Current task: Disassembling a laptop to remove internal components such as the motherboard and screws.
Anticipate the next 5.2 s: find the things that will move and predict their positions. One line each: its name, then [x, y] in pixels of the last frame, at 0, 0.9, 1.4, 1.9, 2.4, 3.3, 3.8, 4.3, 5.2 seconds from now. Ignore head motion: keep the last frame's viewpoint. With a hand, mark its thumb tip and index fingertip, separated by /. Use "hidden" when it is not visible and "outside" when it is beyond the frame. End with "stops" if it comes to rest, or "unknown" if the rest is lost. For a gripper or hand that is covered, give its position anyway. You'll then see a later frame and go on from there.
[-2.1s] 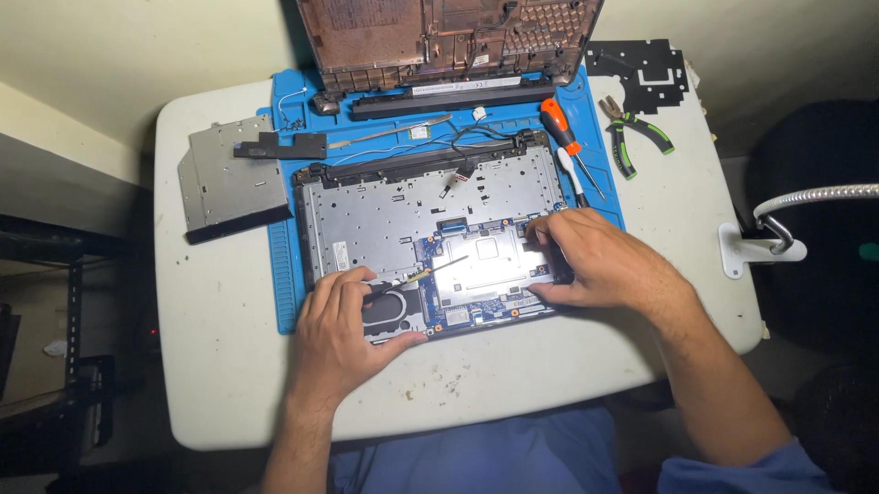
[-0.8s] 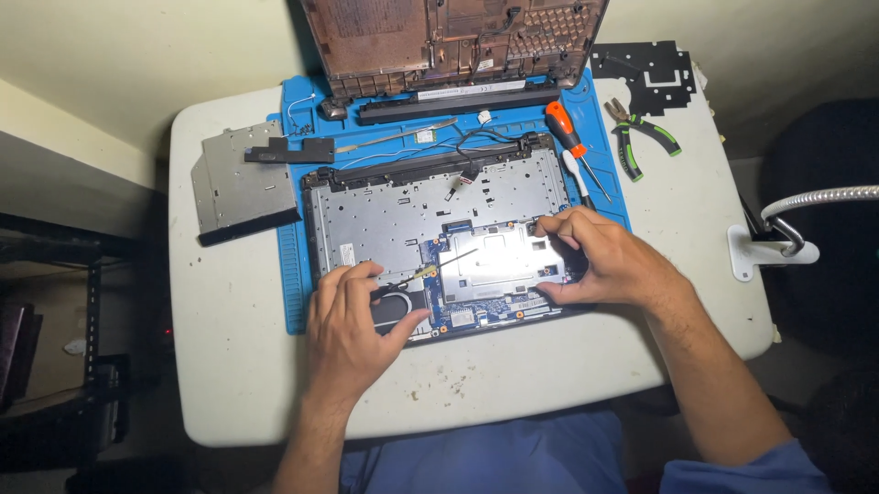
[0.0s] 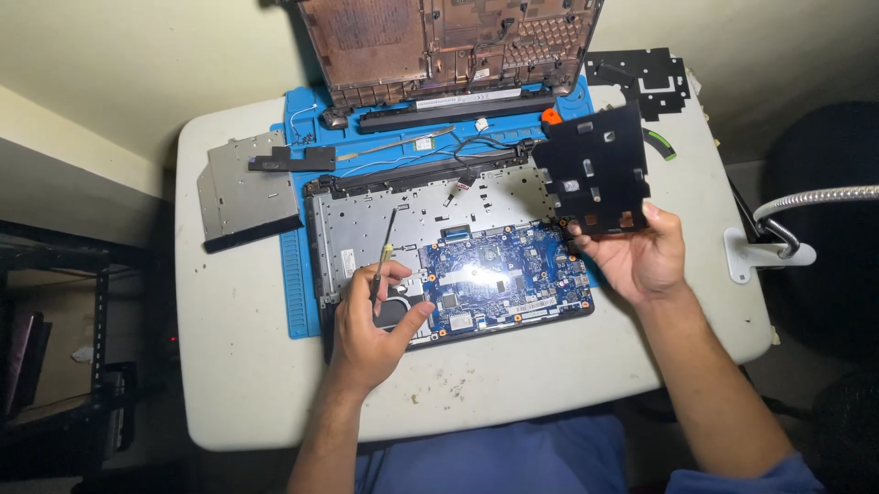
silver and black metal heat shield plate: [593, 170] [539, 116] [409, 100] [361, 126] [366, 133] [377, 136] stops
thin black screwdriver with yellow tape: [383, 261] [382, 276] [396, 282] [408, 284] [411, 281] [505, 250] [539, 260] hidden hidden
left hand: [427, 304]/[389, 302] [416, 320]/[392, 291] [423, 329]/[393, 292] [427, 335]/[393, 296] [429, 336]/[395, 297] [464, 232]/[465, 235] [531, 224]/[514, 249] [543, 223]/[526, 248] [590, 267]/[555, 270]
right hand: [647, 205]/[602, 192] [610, 128]/[582, 134] [467, 71]/[462, 83] [406, 91]/[404, 108] [414, 111]/[415, 95] [537, 248]/[527, 246] [542, 272]/[530, 267] [546, 271]/[535, 265] [563, 257]/[568, 252]

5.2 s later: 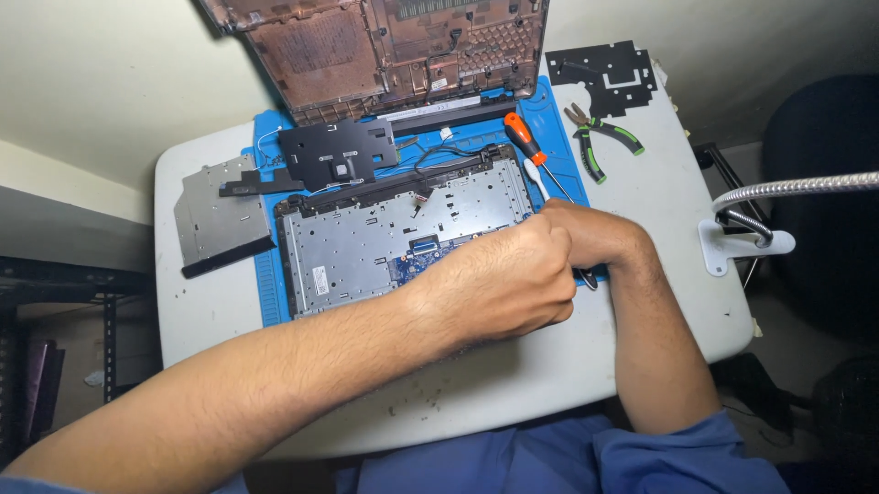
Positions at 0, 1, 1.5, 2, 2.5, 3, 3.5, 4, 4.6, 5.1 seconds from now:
left hand: [547, 273]/[512, 278] [564, 242]/[546, 259] [554, 232]/[537, 251] [575, 234]/[554, 253] [565, 234]/[548, 252] [559, 234]/[547, 251] [551, 237]/[541, 250] [486, 234]/[479, 243] [377, 245]/[379, 261] [378, 248]/[376, 255]
right hand: [539, 260]/[545, 255] [546, 209]/[526, 182] [539, 202]/[524, 176] [537, 203]/[521, 177] [534, 202]/[519, 180] [532, 204]/[516, 181] [532, 203]/[516, 181] [534, 193]/[524, 176] [488, 215]/[490, 185] [479, 208]/[481, 205]

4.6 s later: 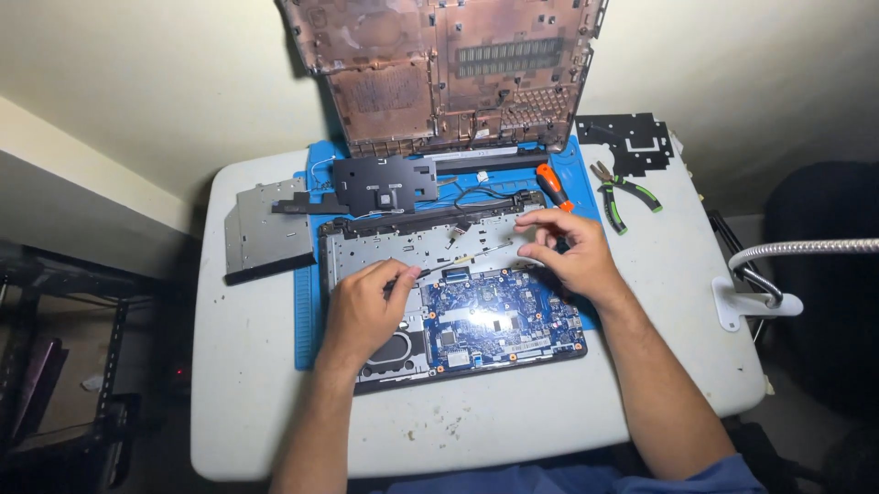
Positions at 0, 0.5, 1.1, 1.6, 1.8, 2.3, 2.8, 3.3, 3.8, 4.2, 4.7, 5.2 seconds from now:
blue laptop motherboard: [503, 318] [503, 318] [503, 318] [503, 318] [503, 318] [503, 318] [503, 318] [506, 321] [504, 321] [503, 320] [511, 310] [494, 290]
thin black screwdriver with yellow tape: [453, 263] [450, 263] [456, 272] [442, 281] [439, 280] [445, 276] [426, 254] [428, 257] [429, 258] [430, 260] [429, 258] [375, 221]
left hand: [415, 270]/[414, 286] [416, 273]/[412, 281] [428, 282]/[423, 282] [427, 284]/[421, 283] [429, 287]/[424, 285] [426, 286]/[421, 284] [397, 270]/[393, 272] [401, 273]/[396, 274] [403, 274]/[397, 275] [402, 274]/[397, 276] [402, 273]/[396, 274] [396, 278]/[383, 287]
right hand: [517, 253]/[520, 227] [511, 246]/[514, 243] [483, 258]/[488, 245] [462, 281]/[455, 262] [462, 282]/[453, 270] [462, 280]/[457, 262] [506, 370]/[494, 262] [516, 375]/[507, 280] [516, 369]/[520, 291] [516, 365]/[525, 295] [523, 355]/[540, 289] [502, 338]/[528, 277]

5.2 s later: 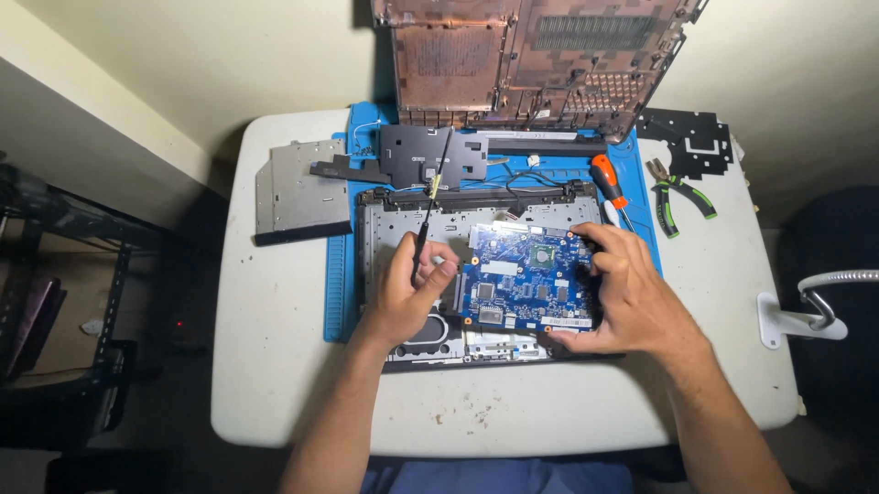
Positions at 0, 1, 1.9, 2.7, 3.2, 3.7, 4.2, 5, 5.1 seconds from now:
blue laptop motherboard: [532, 280] [435, 215] [316, 176] [319, 173] stops
thin black screwdriver with yellow tape: [431, 196] [283, 208] [229, 243] [218, 242] [221, 245] [223, 241] [227, 237] [249, 221] [252, 221]
left hand: [447, 259]/[431, 266] [347, 245]/[331, 258] [301, 235]/[293, 247] [314, 232]/[286, 244] [312, 230]/[279, 243] [317, 235]/[286, 246] [320, 237]/[288, 246] [337, 246]/[309, 250] [338, 246]/[310, 249]
right hand: [549, 332]/[589, 273] [524, 308]/[583, 244] [529, 291]/[566, 237] [555, 253]/[569, 237] [536, 287]/[540, 275] [527, 300]/[529, 281] [525, 288]/[525, 269] [528, 289]/[544, 243] [527, 289]/[544, 242]

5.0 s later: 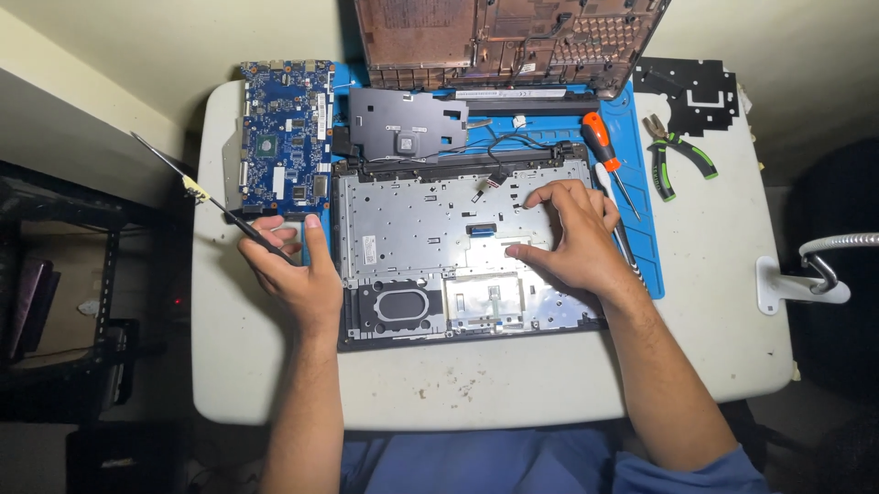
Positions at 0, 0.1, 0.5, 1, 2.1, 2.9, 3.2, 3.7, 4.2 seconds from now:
thin black screwdriver with yellow tape: [209, 198] [212, 197] [234, 189] [243, 185] [258, 187] [303, 237] [294, 250] [292, 252] [285, 257]
open laptop chassis: [471, 244] [471, 244] [471, 244] [471, 244] [471, 244] [471, 247] [474, 255] [476, 266] [475, 268]
left hand: [308, 221]/[278, 226] [309, 221]/[279, 225] [318, 219]/[294, 227] [323, 217]/[298, 224] [328, 220]/[310, 236] [371, 290]/[331, 283] [364, 296]/[335, 291] [351, 297]/[324, 311] [336, 292]/[318, 313]
right hand: [511, 258]/[528, 209] [511, 258]/[529, 208] [510, 253]/[532, 204] [507, 256]/[530, 203] [515, 270]/[521, 275] [574, 267]/[594, 241] [579, 273]/[600, 270] [564, 268]/[595, 239] [456, 136]/[480, 123]

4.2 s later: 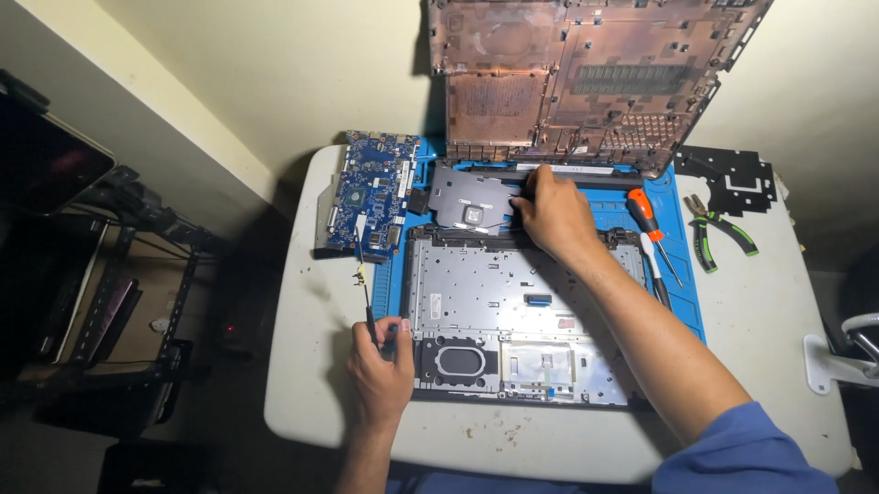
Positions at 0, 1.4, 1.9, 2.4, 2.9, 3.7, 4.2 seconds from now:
silver and black metal heat shield plate: [474, 200] [714, 202] [705, 192] [699, 199] stops
thin black screwdriver with yellow tape: [364, 290] [359, 286] [361, 286] [363, 292] [371, 240] [403, 226] [411, 226]
left hand: [403, 325]/[385, 341] [398, 321]/[378, 343] [399, 321]/[379, 341] [368, 326]/[381, 332] [338, 241]/[343, 241] [366, 202]/[368, 223] [376, 200]/[378, 227]
right hand: [516, 200]/[538, 191] [747, 243]/[756, 237] [735, 225]/[750, 226] [684, 236]/[698, 263] [566, 286]/[573, 279] stops

